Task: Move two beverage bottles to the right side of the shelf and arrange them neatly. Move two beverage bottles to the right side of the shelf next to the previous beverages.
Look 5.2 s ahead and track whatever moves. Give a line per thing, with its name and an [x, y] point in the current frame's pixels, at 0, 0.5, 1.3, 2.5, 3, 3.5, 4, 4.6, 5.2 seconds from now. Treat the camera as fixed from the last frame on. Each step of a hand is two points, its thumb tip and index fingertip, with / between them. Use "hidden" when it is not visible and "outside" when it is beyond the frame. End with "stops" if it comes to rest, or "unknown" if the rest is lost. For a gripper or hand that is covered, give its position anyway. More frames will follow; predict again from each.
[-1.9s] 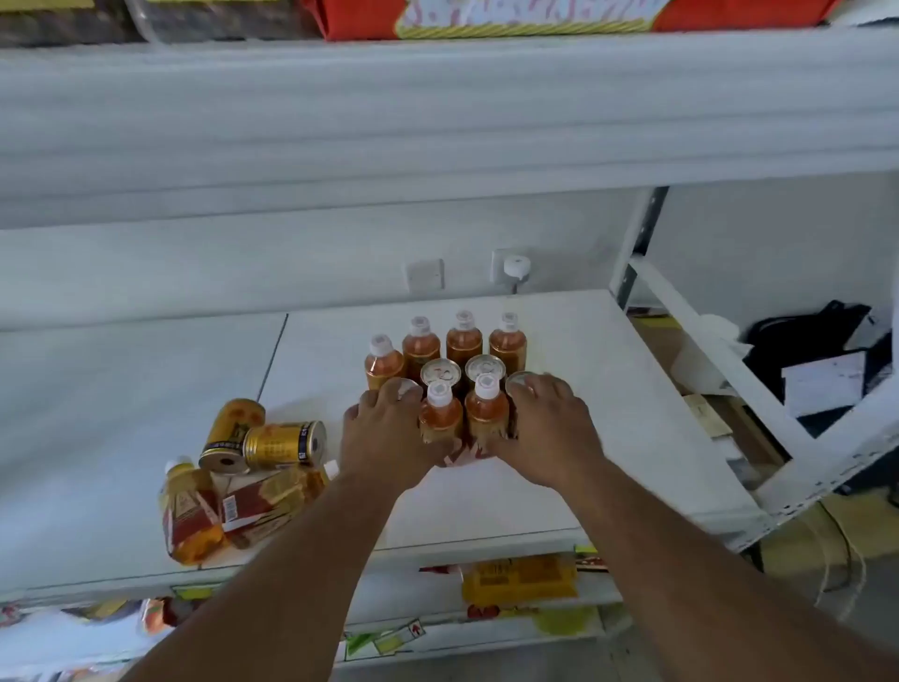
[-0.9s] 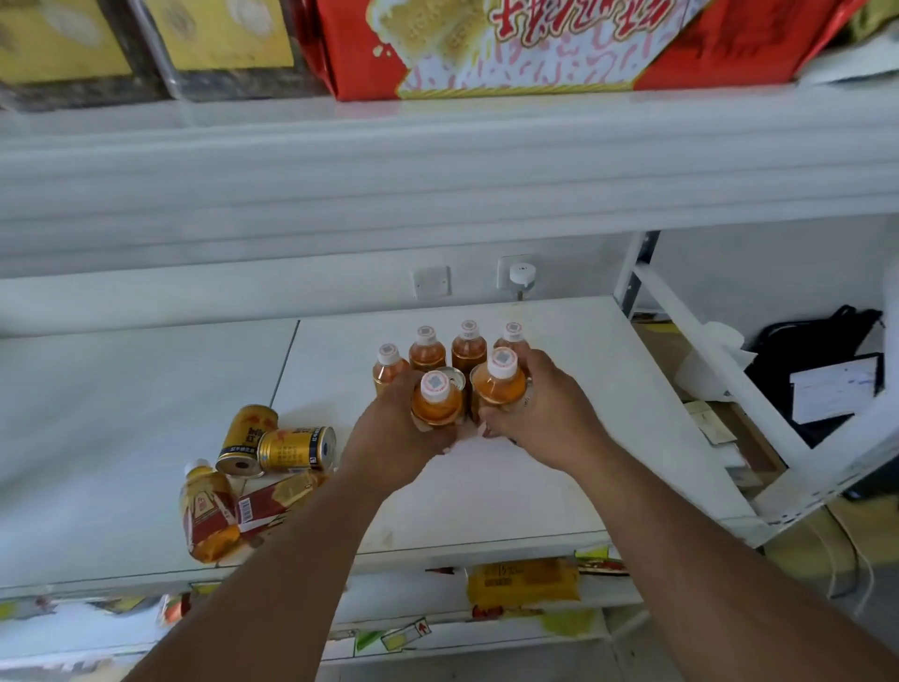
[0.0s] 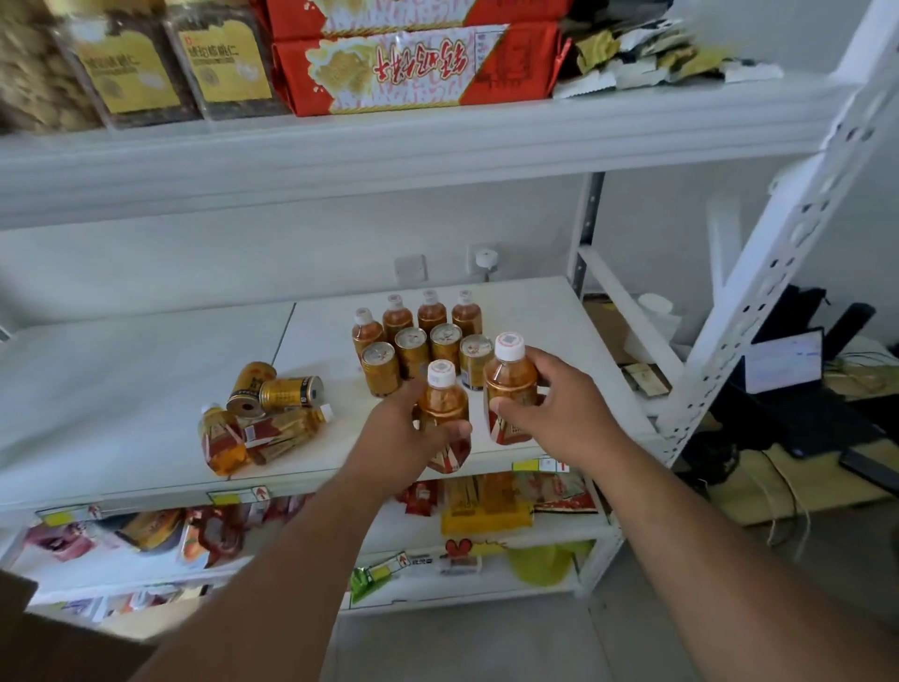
amber tea bottle with white cap: [445, 419] [468, 442] [554, 371] [534, 300] [539, 302] [538, 295] stops
amber tea bottle with white cap: [510, 391] [538, 412] [620, 347] [571, 298] stops
left hand: [467, 422]/[447, 381] [491, 451]/[473, 395] [572, 376]/[557, 346] [549, 300]/[531, 283] [551, 306]/[535, 289] [552, 303]/[524, 278] [544, 326]/[519, 290] [530, 382]/[502, 352] [433, 438]/[407, 391]
right hand: [495, 401]/[511, 344] [518, 422]/[539, 363] [605, 353]/[620, 306] [558, 302]/[566, 296] [554, 302]/[560, 300] [555, 298]/[563, 284] [560, 319]/[571, 306] [553, 371]/[560, 338] [474, 422]/[492, 380]

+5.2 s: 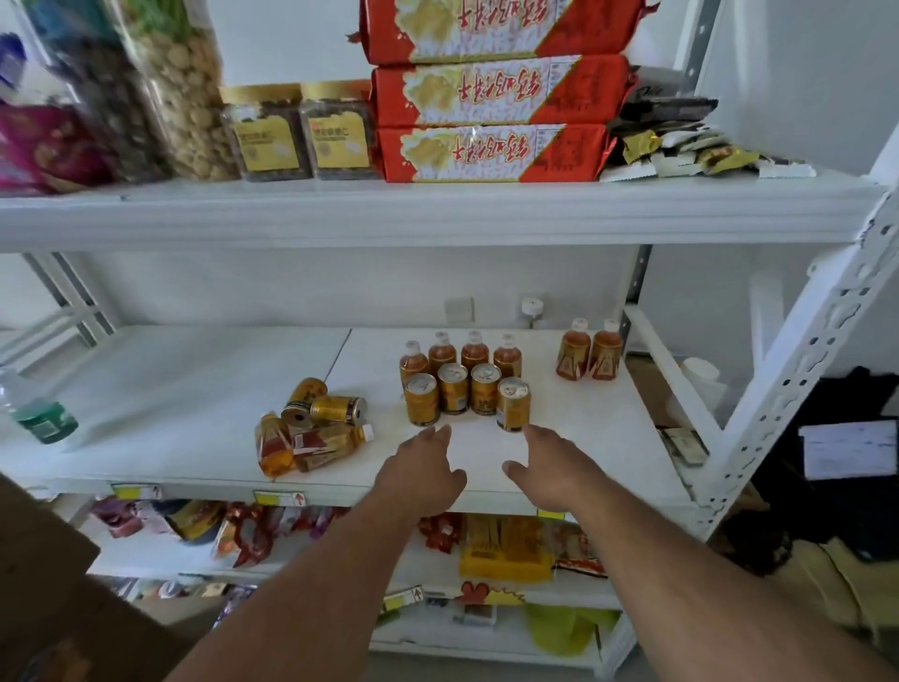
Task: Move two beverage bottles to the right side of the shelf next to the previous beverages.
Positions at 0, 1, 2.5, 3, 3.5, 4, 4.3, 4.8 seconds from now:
amber tea bottle with white cap: [475, 353] [475, 353] hidden hidden [473, 321] [498, 392] [509, 424] [538, 462]
amber tea bottle with white cap: [507, 357] [507, 357] hidden hidden [517, 330] [556, 369] [572, 396] [612, 432]
left hand: [462, 468]/[443, 421] [436, 404]/[433, 380] unknown
right hand: [503, 459]/[524, 422] [462, 399]/[479, 383] unknown

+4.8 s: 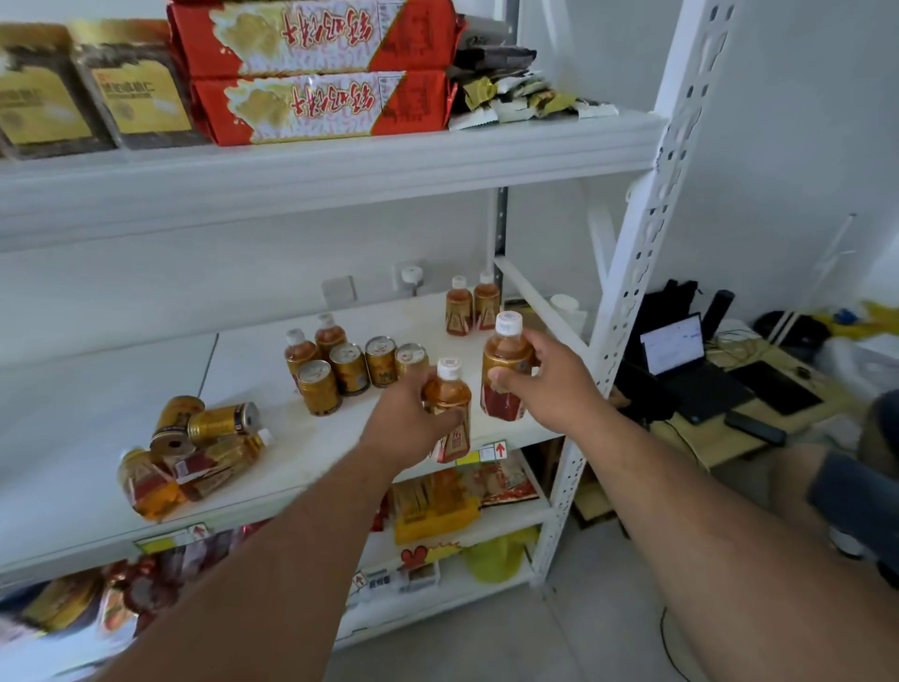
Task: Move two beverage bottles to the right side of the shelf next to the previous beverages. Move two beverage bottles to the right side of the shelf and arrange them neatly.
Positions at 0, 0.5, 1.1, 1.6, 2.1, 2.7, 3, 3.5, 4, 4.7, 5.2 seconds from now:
amber tea bottle with white cap: [448, 412] [498, 381] [482, 332] [470, 322] stops
amber tea bottle with white cap: [506, 367] [550, 343] [516, 305] [507, 308] [499, 312] stops
left hand: [462, 411]/[451, 378] [513, 379]/[499, 350] [490, 326]/[478, 304] [480, 315]/[468, 297] [473, 321]/[464, 301] [470, 327]/[461, 315] [477, 326]/[461, 316] [475, 337]/[459, 307] [480, 378]/[458, 356] [376, 494]/[344, 441] [249, 583]/[216, 518]
right hand: [493, 370]/[503, 333] [539, 346]/[544, 315] [501, 305]/[507, 283] [499, 308]/[500, 310] [484, 310]/[490, 301] [492, 328]/[494, 318] [489, 328]/[494, 323] [491, 334]/[497, 319] [499, 364]/[500, 332] [410, 472]/[417, 418] [279, 554]/[308, 483]

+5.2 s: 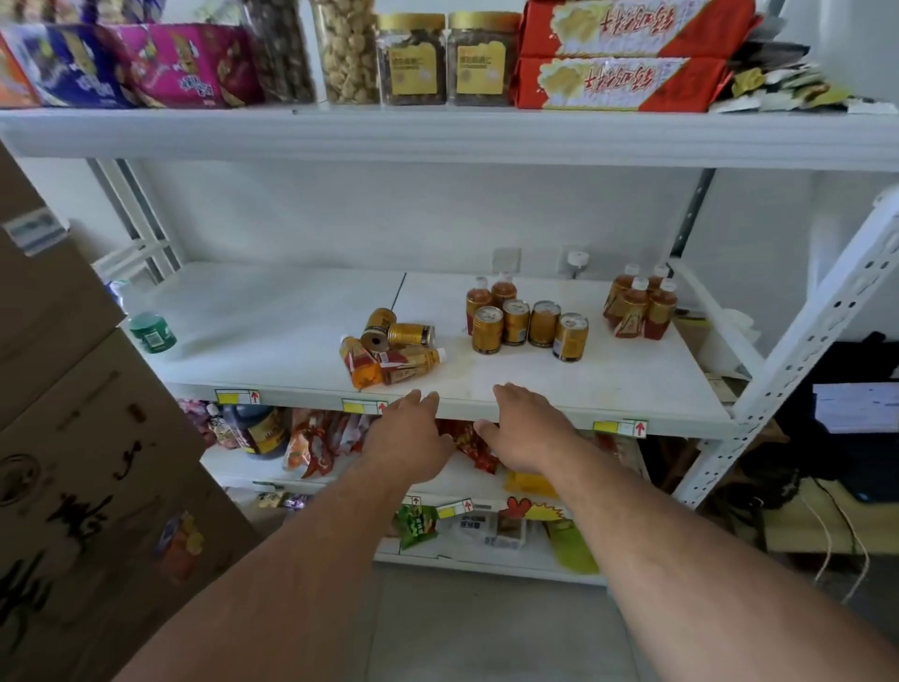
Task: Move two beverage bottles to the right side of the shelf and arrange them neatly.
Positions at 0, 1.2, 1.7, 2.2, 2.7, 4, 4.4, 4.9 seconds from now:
amber tea bottle with white cap: [479, 301] [479, 301] [479, 301] [479, 299] [475, 282] [544, 322] [553, 358] [614, 376]
amber tea bottle with white cap: [503, 291] [503, 291] [503, 291] [502, 293] [508, 282] [591, 309] [610, 348] [676, 365]
left hand: [450, 432]/[430, 383] [477, 308]/[462, 280] [488, 293]/[475, 278] [490, 299]/[482, 299] [488, 268]/[470, 276] [560, 315]/[550, 298] [573, 352]/[559, 333] [639, 372]/[623, 349]
right hand: [476, 418]/[497, 381] [502, 304]/[519, 294] [502, 289]/[515, 285] [495, 298]/[502, 299] [503, 284]/[504, 289] [580, 304]/[593, 287] [597, 342]/[612, 326] [663, 361]/[682, 341]

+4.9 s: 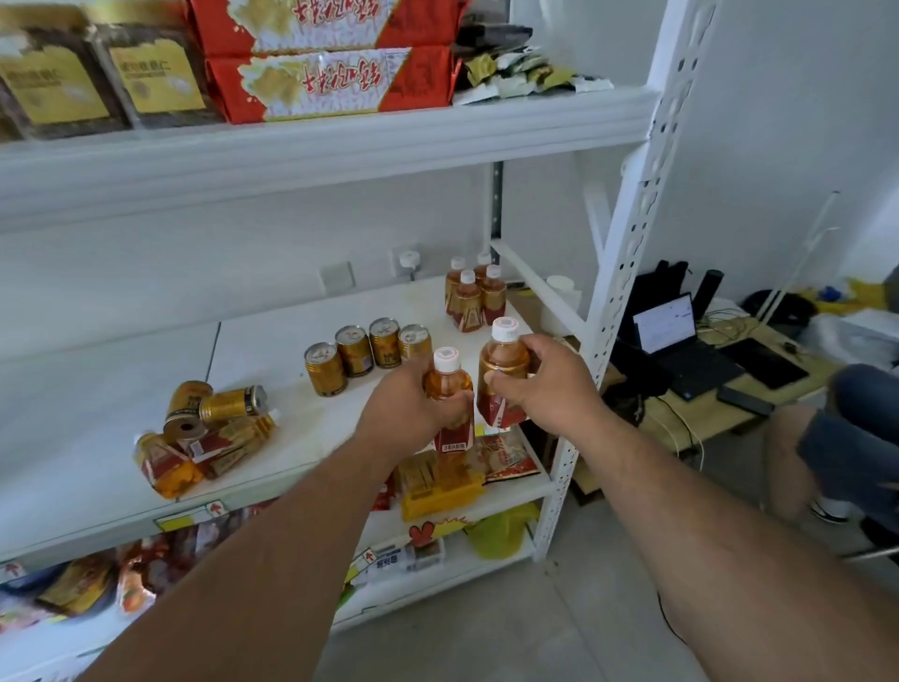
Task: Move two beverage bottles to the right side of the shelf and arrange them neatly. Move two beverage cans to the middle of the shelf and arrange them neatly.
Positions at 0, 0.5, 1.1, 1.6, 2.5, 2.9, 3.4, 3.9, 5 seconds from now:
amber tea bottle with white cap: [449, 401] [507, 359] [482, 314] stops
amber tea bottle with white cap: [503, 373] [552, 332] [518, 305] [507, 306] stops
left hand: [470, 392]/[450, 369] [529, 347]/[505, 336] [495, 301]/[481, 291] [493, 298]/[485, 285] [482, 321]/[463, 312] [485, 316]/[464, 310] [491, 335]/[469, 308] [486, 385]/[456, 351] [360, 424]/[339, 384]
right hand: [489, 375]/[500, 348] [543, 331]/[549, 310] [506, 296]/[513, 283] [497, 295]/[501, 295] [500, 312]/[509, 309] [496, 319]/[506, 316] [497, 332]/[502, 319] [499, 373]/[499, 340] [382, 413]/[399, 373]

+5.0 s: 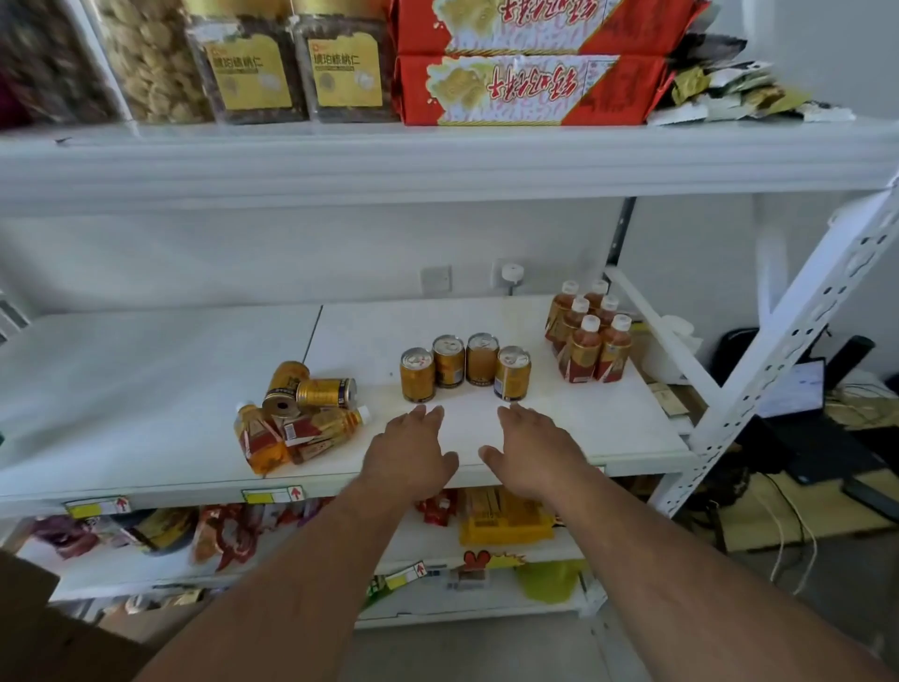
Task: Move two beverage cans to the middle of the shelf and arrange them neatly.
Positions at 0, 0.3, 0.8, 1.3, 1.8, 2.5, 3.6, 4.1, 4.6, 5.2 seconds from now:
gold drink can: [482, 360] [482, 360] [482, 360] [483, 358] [486, 351] [500, 342] [498, 453] [537, 433] [539, 390] [497, 328]
gold drink can: [513, 373] [513, 373] [513, 373] [511, 372] [519, 365] [546, 342] [570, 437] [608, 416] [602, 370] [545, 319]
left hand: [455, 450]/[437, 400] [473, 420]/[453, 376] [487, 378]/[478, 356] [496, 366]/[487, 323] [499, 357]/[490, 341] [518, 353]/[500, 314] [523, 470]/[491, 403] [568, 446]/[529, 383] [569, 397]/[533, 349] [510, 330]/[496, 296]
right hand: [481, 445]/[502, 402] [495, 411]/[514, 380] [501, 381]/[529, 363] [502, 379]/[525, 356] [508, 372]/[522, 350] [532, 347]/[550, 317] [555, 449]/[580, 405] [599, 426]/[613, 377] [597, 377]/[604, 337] [533, 324]/[543, 307]

